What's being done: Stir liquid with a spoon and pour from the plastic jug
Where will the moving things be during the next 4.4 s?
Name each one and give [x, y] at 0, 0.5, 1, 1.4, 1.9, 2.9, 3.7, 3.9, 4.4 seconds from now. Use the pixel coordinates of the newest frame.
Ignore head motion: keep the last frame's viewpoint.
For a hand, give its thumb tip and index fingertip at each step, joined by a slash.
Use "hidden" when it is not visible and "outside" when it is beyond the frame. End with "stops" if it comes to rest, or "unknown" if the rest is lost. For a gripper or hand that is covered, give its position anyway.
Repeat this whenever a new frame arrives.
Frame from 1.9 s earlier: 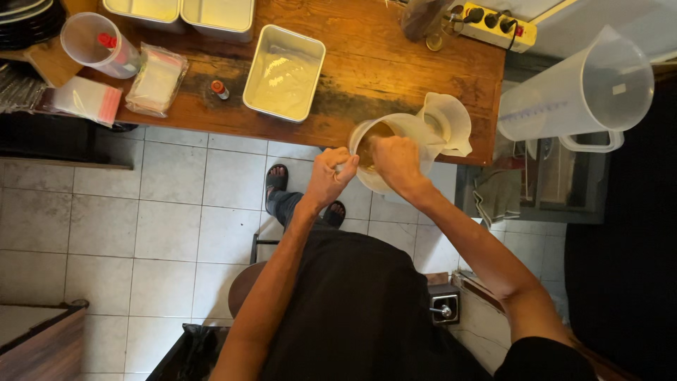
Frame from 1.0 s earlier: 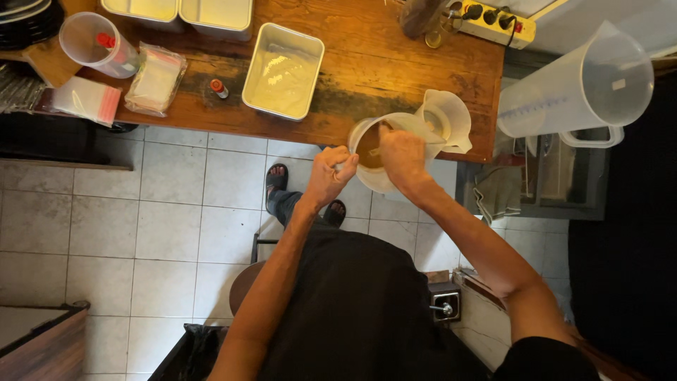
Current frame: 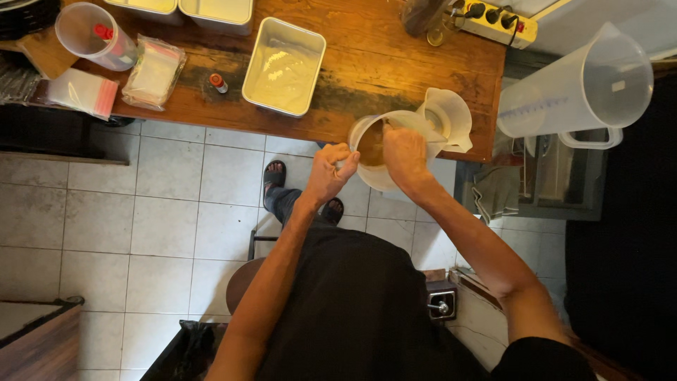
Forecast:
metal spoon: [382, 140] [368, 155] [377, 143] [365, 156] [377, 152] [380, 150] [380, 144] [373, 157] [368, 156]
right hand: [388, 129]/[390, 140] [370, 154]/[368, 156] [386, 144]/[386, 146] [368, 157]/[367, 161] [390, 136]/[389, 142] [393, 152]/[391, 156] [387, 135]/[386, 138] [381, 161]/[383, 162] [374, 134]/[371, 137]

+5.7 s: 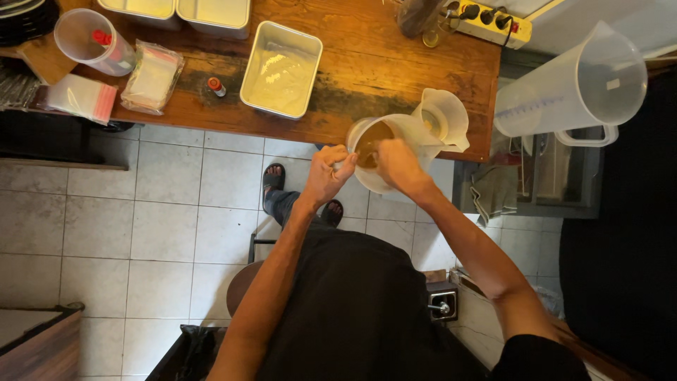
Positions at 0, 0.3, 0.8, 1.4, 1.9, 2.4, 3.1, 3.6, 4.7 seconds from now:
right hand: [378, 159]/[377, 160] [356, 148]/[359, 147] [390, 154]/[387, 161] [383, 134]/[378, 136] [365, 149]/[354, 148] [390, 148]/[388, 154] [389, 143]/[389, 144] [375, 152]/[368, 142] [474, 125]/[491, 126]

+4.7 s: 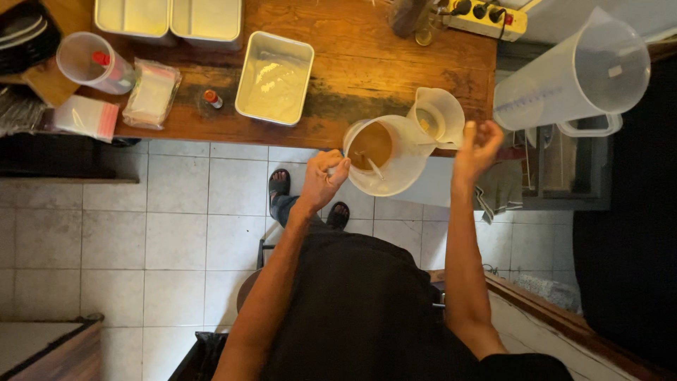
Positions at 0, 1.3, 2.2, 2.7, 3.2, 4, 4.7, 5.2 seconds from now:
small plastic pouring jug: [437, 116] [489, 171] [448, 163] [442, 161] [442, 160] [441, 159] [440, 160] [457, 160]
right hand: [470, 121]/[488, 122] [532, 178]/[533, 198] [486, 156]/[492, 195] [478, 153]/[484, 191] [476, 153]/[484, 189] [475, 152]/[482, 188] [473, 153]/[482, 188] [496, 157]/[499, 183]

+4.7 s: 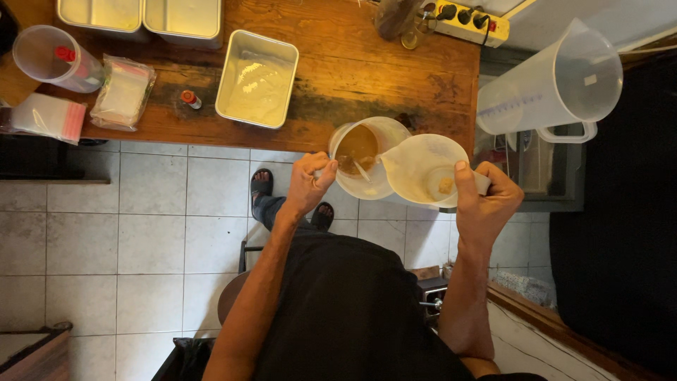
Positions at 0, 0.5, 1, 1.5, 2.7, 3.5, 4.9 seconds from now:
small plastic pouring jug: [427, 169] [443, 168] [452, 146] [427, 123] stops
metal spoon: [361, 170] [361, 170] [361, 170] [361, 170] [353, 163] [355, 165] [363, 148]
right hand: [460, 162]/[468, 197] [481, 166]/[484, 192] [474, 165]/[477, 177] [444, 142]/[444, 151] [366, 164]/[364, 166] [365, 164]/[367, 172] [379, 152]/[378, 161]

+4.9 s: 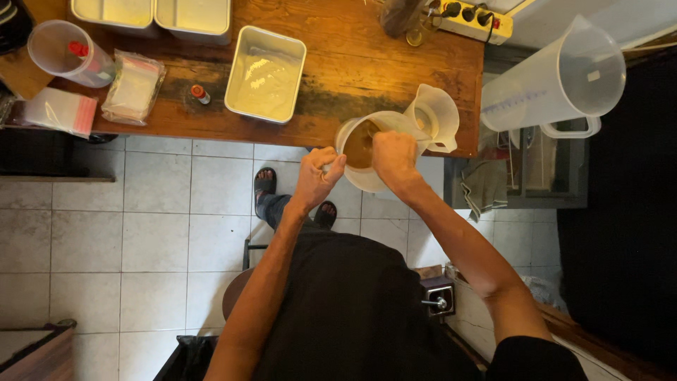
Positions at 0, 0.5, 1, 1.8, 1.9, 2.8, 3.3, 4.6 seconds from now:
metal spoon: [369, 143] [357, 157] [364, 156] [368, 146] [363, 157] [363, 152] [357, 158] [359, 168]
right hand: [385, 147]/[385, 156] [363, 152]/[367, 155] [383, 155]/[382, 161] [383, 148]/[383, 153] [381, 155]/[381, 159] [379, 153]/[381, 158] [368, 145]/[371, 150] [444, 136]/[443, 141]

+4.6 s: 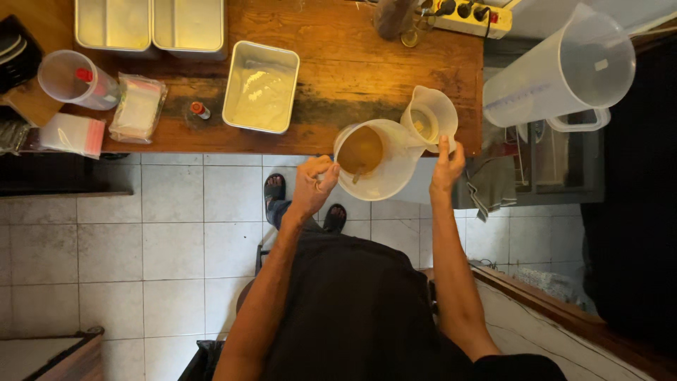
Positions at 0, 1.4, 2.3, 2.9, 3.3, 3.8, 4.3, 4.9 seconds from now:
small plastic pouring jug: [432, 117] [445, 168] [426, 163] [425, 164] stops
right hand: [444, 136]/[443, 141] [480, 174]/[494, 193] [458, 167]/[472, 186] stops

